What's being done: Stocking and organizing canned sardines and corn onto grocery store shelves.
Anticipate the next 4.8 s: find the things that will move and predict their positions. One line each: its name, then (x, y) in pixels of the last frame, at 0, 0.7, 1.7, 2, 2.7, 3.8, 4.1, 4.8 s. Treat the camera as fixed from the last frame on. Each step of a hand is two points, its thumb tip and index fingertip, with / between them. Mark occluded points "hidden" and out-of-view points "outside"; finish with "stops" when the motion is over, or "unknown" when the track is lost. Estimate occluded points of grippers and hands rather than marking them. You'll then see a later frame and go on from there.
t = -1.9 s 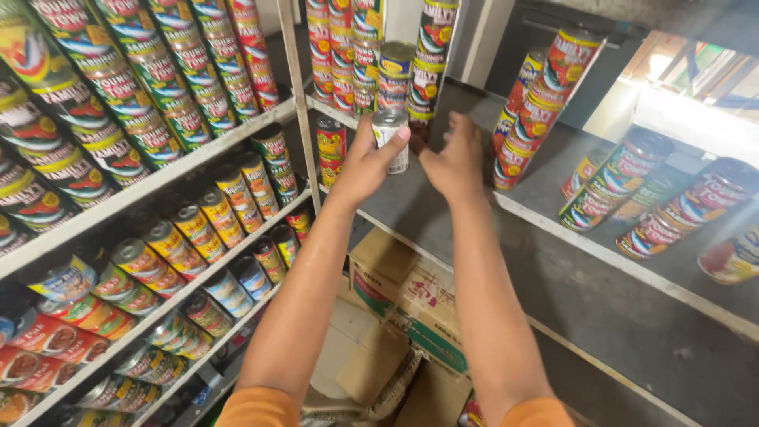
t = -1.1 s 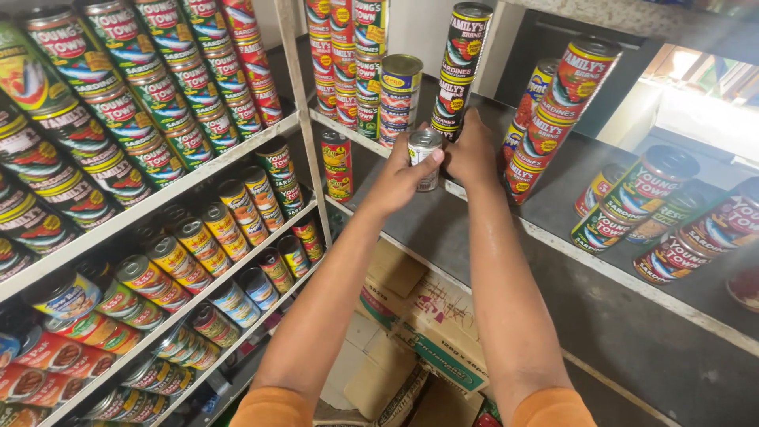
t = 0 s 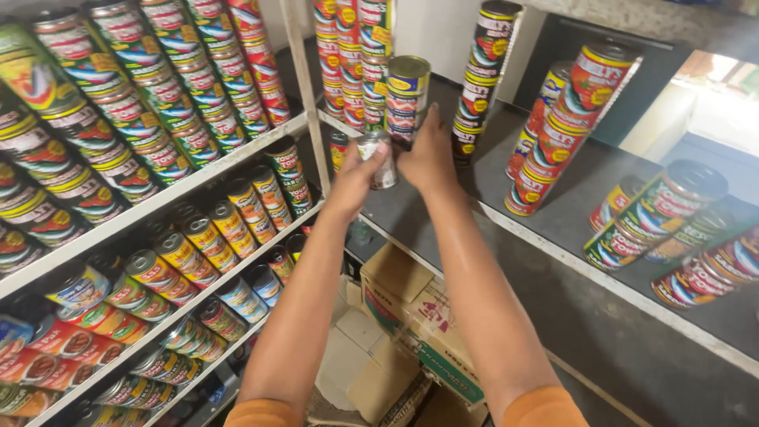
white and green labeled can: (377, 160) (378, 160) (345, 169) (360, 162) (376, 166) (437, 75) (466, 54) (449, 44)
stack of black Family's sardine cans: (482, 81) (482, 81) (482, 81) (482, 81) (482, 81) (482, 81) (469, 101) (420, 97)
stack of short cans with a yellow-labeled top: (406, 102) (423, 88) (410, 93) (391, 98) (365, 102) (301, 126) stops
left hand: (380, 146)/(381, 137) (385, 148)/(385, 133) (351, 158)/(351, 145) (369, 151)/(365, 144) (384, 160)/(378, 141) (446, 106)/(445, 55) (458, 96)/(480, 11) (443, 82)/(461, 10)
right hand: (391, 143)/(434, 103) (415, 124)/(445, 102) (406, 132)/(431, 114) (401, 136)/(424, 119) (397, 140)/(411, 119) (450, 151)/(501, 131) (456, 149)/(481, 133) (427, 153)/(447, 132)

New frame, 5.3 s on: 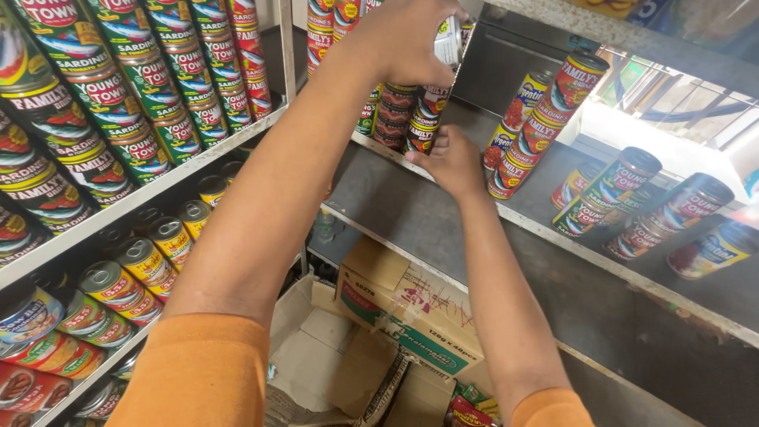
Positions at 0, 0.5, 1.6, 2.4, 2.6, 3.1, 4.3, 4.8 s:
white and green labeled can: (448, 42) (511, 97) (524, 88) (482, 70) (482, 67) (517, 157) (520, 169) (528, 161)
stack of red Family's sardine cans: (540, 128) (540, 128) (498, 135) (459, 120) (460, 124) (462, 118) stops
left hand: (447, 79)/(460, 16) (510, 133)/(527, 69) (509, 129)/(542, 61) (473, 101)/(456, 71) (475, 101)/(461, 70) (533, 124)/(523, 113) (505, 183)/(506, 160) (501, 185)/(508, 164)
right hand: (409, 156)/(428, 137) (502, 179)/(548, 173) (466, 170)/(491, 149) (434, 161)/(458, 140) (435, 161)/(459, 140) (506, 194)/(525, 157) (510, 184)/(546, 158) (513, 184)/(557, 167)

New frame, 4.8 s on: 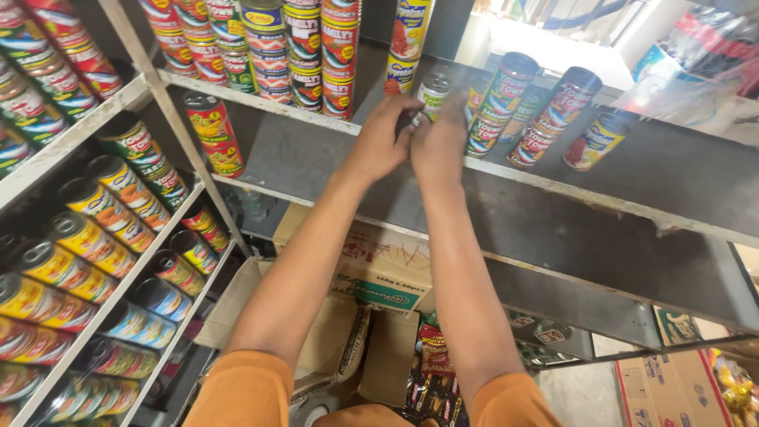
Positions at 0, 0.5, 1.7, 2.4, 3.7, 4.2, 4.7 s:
white and green labeled can: (433, 95) (443, 108) hidden hidden hidden hidden hidden
left hand: (411, 127)/(412, 103) (323, 299)/(317, 289) outside outside outside outside outside
right hand: (424, 123)/(462, 96) (345, 304)/(344, 267) outside outside outside outside outside

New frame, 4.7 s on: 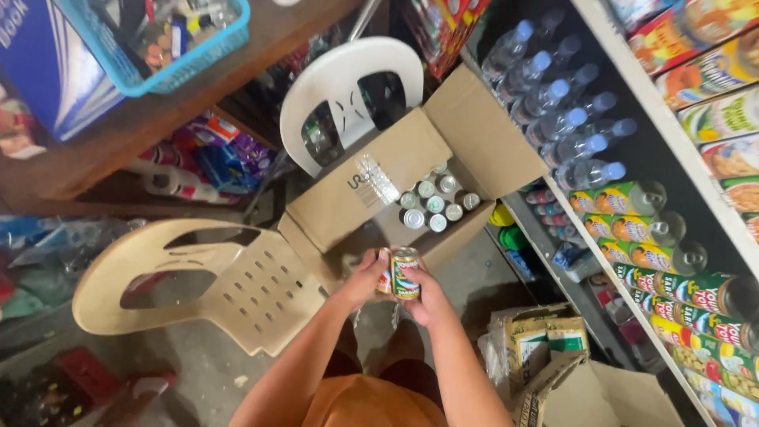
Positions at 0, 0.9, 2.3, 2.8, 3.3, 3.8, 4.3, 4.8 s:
Universal Robina cardboard box: (401, 196) (397, 184) (415, 189) stops
red Family's sardine can: (384, 274) (394, 243) (412, 239) (410, 237) (412, 237) (413, 235) (413, 238) (419, 243)
green Young's Town sardine can: (406, 274) (413, 243) (433, 242) (432, 239) (433, 238) (434, 237) (437, 241) (443, 245)
black Family's sardine can: hidden hidden hidden hidden (398, 203) (389, 209) (397, 228) (399, 237)
left hand: (385, 256)/(389, 258) (322, 168)/(313, 156) (390, 202)/(382, 184) (400, 203)/(402, 173) (400, 199)/(389, 193) (403, 206)/(385, 194) (401, 209)/(400, 207) (405, 222)/(407, 221)
right hand: (411, 270)/(397, 250) (421, 227)/(401, 221) (445, 234)/(417, 224) (444, 231)/(420, 219) (446, 231)/(421, 218) (449, 229)/(423, 216) (453, 235)/(426, 218) (460, 239)/(432, 223)

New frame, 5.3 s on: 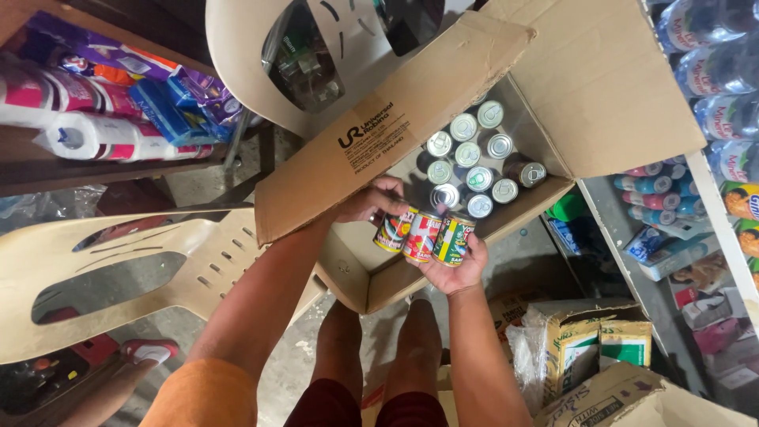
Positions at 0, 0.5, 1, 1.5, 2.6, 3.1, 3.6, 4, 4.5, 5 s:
red Family's sardine can: (422, 238) (422, 252) (418, 245) (435, 245) outside hidden outside outside outside outside
green Young's Town sardine can: (453, 240) (453, 253) (456, 244) (477, 260) outside hidden hidden hidden hidden hidden
black Family's sardine can: (396, 229) (390, 210) (384, 188) (378, 165) outside hidden hidden outside outside outside
red Family's sardine can: hidden hidden hidden (419, 190) outside outside outside outside outside outside
left hand: (404, 209)/(400, 207) (434, 176)/(419, 135) (463, 151)/(446, 96) (392, 190)/(397, 142) outside unknown
right hand: (474, 233)/(438, 207) (477, 242)/(437, 216) (475, 237)/(434, 215) (492, 247)/(446, 214) outside unknown

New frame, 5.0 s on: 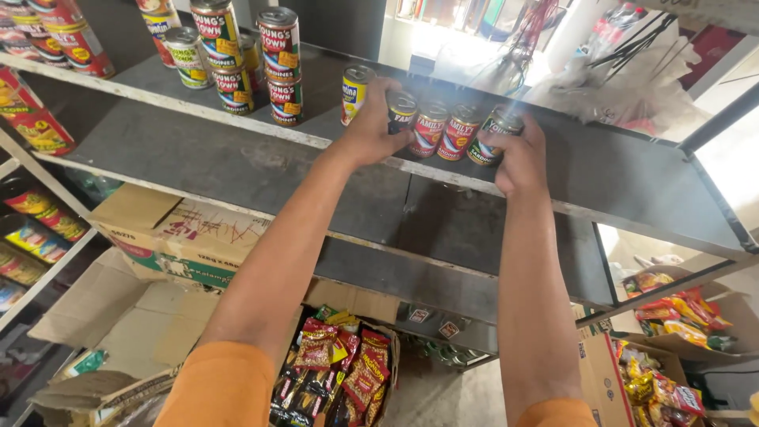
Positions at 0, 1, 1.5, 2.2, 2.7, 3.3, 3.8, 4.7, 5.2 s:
red Family's sardine can: (458, 133) (458, 133) (457, 72) (428, 84) (427, 81) (421, 76) (422, 80) (437, 69) (439, 70)
green Young's Town sardine can: (495, 136) (457, 144) (450, 145) stops
black Family's sardine can: (400, 116) (382, 130) (374, 137) (371, 138) (368, 139) (365, 135) (367, 136) (368, 120) (368, 120)
red Family's sardine can: (428, 128) (428, 128) (428, 128) (428, 128) (411, 133) (407, 127) (407, 130) (421, 120) (423, 120)
yellow Argentina can: (355, 95) (355, 95) (355, 95) (355, 95) (355, 95) (355, 95) (355, 95) (355, 95) (338, 94)
left hand: (416, 136)/(397, 83) (403, 115)/(397, 82) (407, 131)/(405, 97) (406, 137)/(405, 104) (406, 136)/(396, 103) (404, 135)/(392, 97) (405, 135)/(395, 96) (351, 125)/(327, 56) (350, 118)/(327, 83)
right hand: (483, 135)/(496, 109) (447, 139)/(475, 94) (453, 71)/(471, 49) (425, 91)/(437, 60) (431, 99)/(421, 88) (425, 102)/(420, 89) (409, 115)/(408, 103) (418, 105)/(429, 95) (420, 109)/(436, 99)

